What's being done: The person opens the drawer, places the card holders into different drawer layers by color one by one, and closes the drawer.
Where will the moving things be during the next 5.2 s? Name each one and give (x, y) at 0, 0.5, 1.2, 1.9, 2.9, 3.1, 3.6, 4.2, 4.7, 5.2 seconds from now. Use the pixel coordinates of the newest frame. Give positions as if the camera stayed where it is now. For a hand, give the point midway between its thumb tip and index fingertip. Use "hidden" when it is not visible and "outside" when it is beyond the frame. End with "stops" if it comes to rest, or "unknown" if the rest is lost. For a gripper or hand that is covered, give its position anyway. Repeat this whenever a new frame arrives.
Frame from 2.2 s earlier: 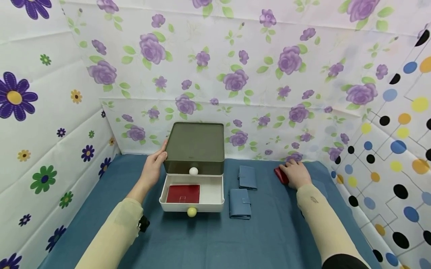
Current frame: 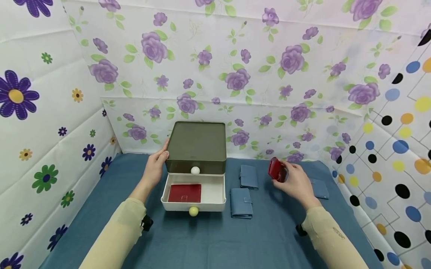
red card holder: (277, 170) (275, 174) (274, 176) (267, 178) (253, 179) (250, 180) (239, 183) (224, 185) (213, 190) (204, 192)
right hand: (273, 170) (271, 174) (270, 176) (263, 178) (250, 179) (247, 180) (237, 182) (221, 187) (209, 192) (201, 194)

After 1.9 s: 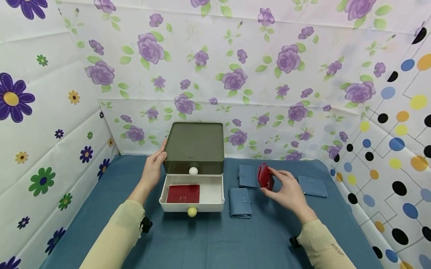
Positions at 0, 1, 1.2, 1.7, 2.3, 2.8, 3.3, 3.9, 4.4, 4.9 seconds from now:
red card holder: (265, 177) (252, 178) (248, 180) (238, 183) (222, 186) (211, 190) (202, 192) (198, 190) (199, 190) (202, 193)
right hand: (261, 178) (249, 179) (245, 180) (235, 182) (219, 187) (208, 193) (199, 194) stops

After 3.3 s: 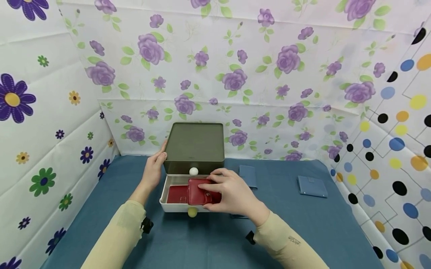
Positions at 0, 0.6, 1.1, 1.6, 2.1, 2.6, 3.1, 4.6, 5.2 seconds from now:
right hand: (200, 194) (195, 192) (196, 192) (198, 192) (198, 191) (196, 197) (196, 230) (186, 213) (187, 210)

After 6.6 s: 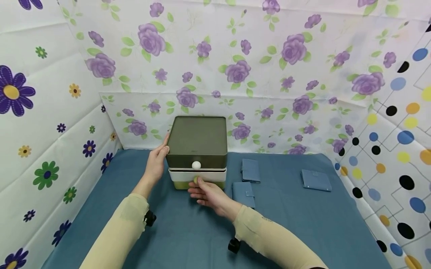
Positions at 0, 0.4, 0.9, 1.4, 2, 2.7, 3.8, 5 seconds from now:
yellow-green drawer with dark knob: (191, 185) (191, 185) (191, 185) (191, 185) (198, 185) (198, 187) (198, 195) (197, 197)
right hand: (192, 180) (192, 178) (192, 180) (195, 190) (197, 187) (197, 191) (196, 207) (201, 219)

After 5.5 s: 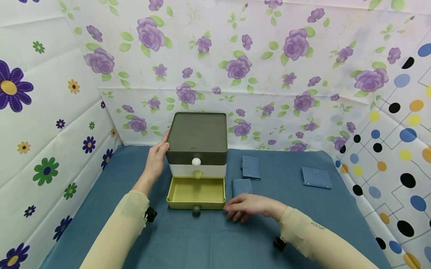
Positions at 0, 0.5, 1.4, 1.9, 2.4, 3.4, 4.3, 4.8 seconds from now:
blue card holder: (242, 189) (242, 189) (239, 193) (239, 193) (240, 190) (213, 185) (211, 189) (211, 191)
right hand: (223, 206) (238, 190) (235, 192) (235, 192) (236, 187) (208, 185) (208, 188) (206, 191)

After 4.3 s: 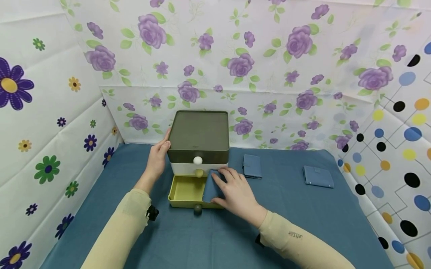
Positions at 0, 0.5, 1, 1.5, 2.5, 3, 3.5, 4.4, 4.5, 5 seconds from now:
right hand: (209, 187) (208, 190) (208, 194) (208, 195) (208, 198) (215, 191) (223, 185) (246, 171) (247, 170) (254, 167)

